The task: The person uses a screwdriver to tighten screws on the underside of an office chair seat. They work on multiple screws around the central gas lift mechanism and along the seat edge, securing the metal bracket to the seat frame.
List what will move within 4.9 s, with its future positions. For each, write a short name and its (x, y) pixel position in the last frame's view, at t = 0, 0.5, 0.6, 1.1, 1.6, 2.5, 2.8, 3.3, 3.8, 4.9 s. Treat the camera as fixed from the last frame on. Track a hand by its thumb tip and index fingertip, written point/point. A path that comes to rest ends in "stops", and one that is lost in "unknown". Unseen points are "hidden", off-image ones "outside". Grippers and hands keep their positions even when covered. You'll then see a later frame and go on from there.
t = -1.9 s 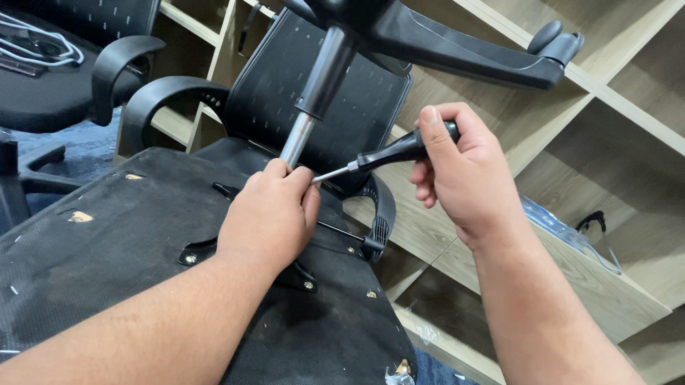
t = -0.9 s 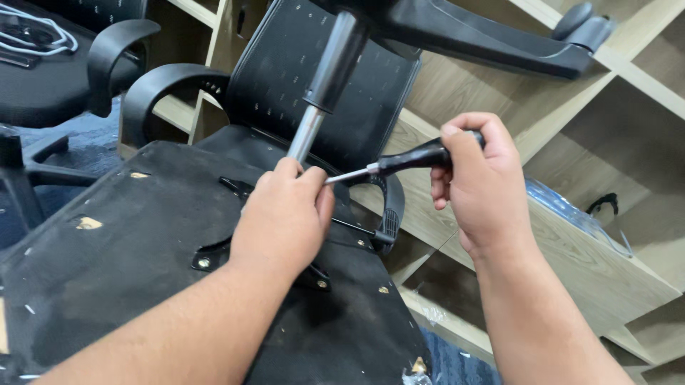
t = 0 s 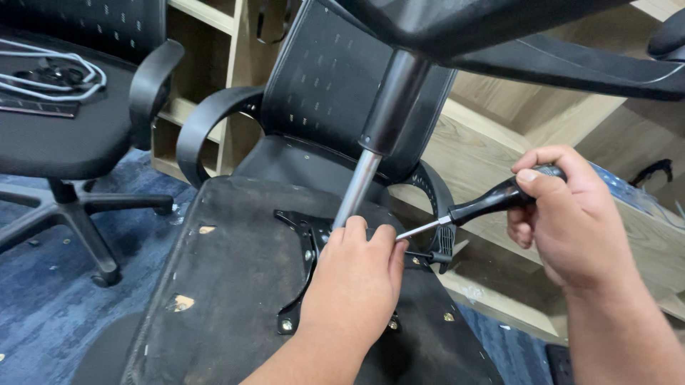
black-handled screwdriver: (482, 204) (477, 198) (476, 195) (479, 194) (473, 189) (470, 193) (471, 186) (468, 188) (465, 190) (461, 186)
right hand: (526, 172)/(521, 166) (510, 162)/(511, 151) (514, 167)/(516, 149) (507, 163)/(521, 145) (519, 169)/(518, 139) (503, 160)/(509, 144) (518, 165)/(513, 129) (515, 159)/(511, 134) (496, 156)/(498, 139) (490, 155)/(494, 134)

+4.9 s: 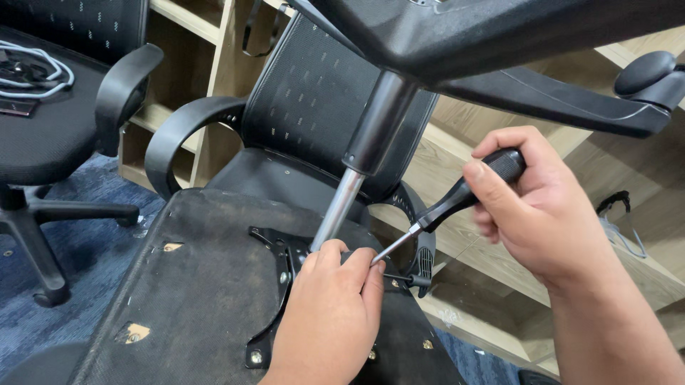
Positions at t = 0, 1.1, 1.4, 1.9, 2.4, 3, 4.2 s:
right hand: (477, 177)/(480, 156) (479, 175)/(483, 138) (478, 179)/(481, 138) (472, 179)/(479, 141) (488, 182)/(487, 130) (481, 175)/(491, 127) (471, 164)/(473, 130)

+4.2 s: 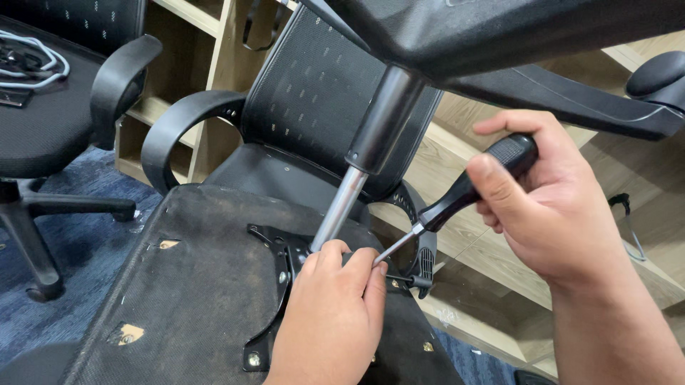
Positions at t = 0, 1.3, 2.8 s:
right hand: (481, 165)/(483, 129) (473, 165)/(477, 140) (494, 152)/(511, 129)

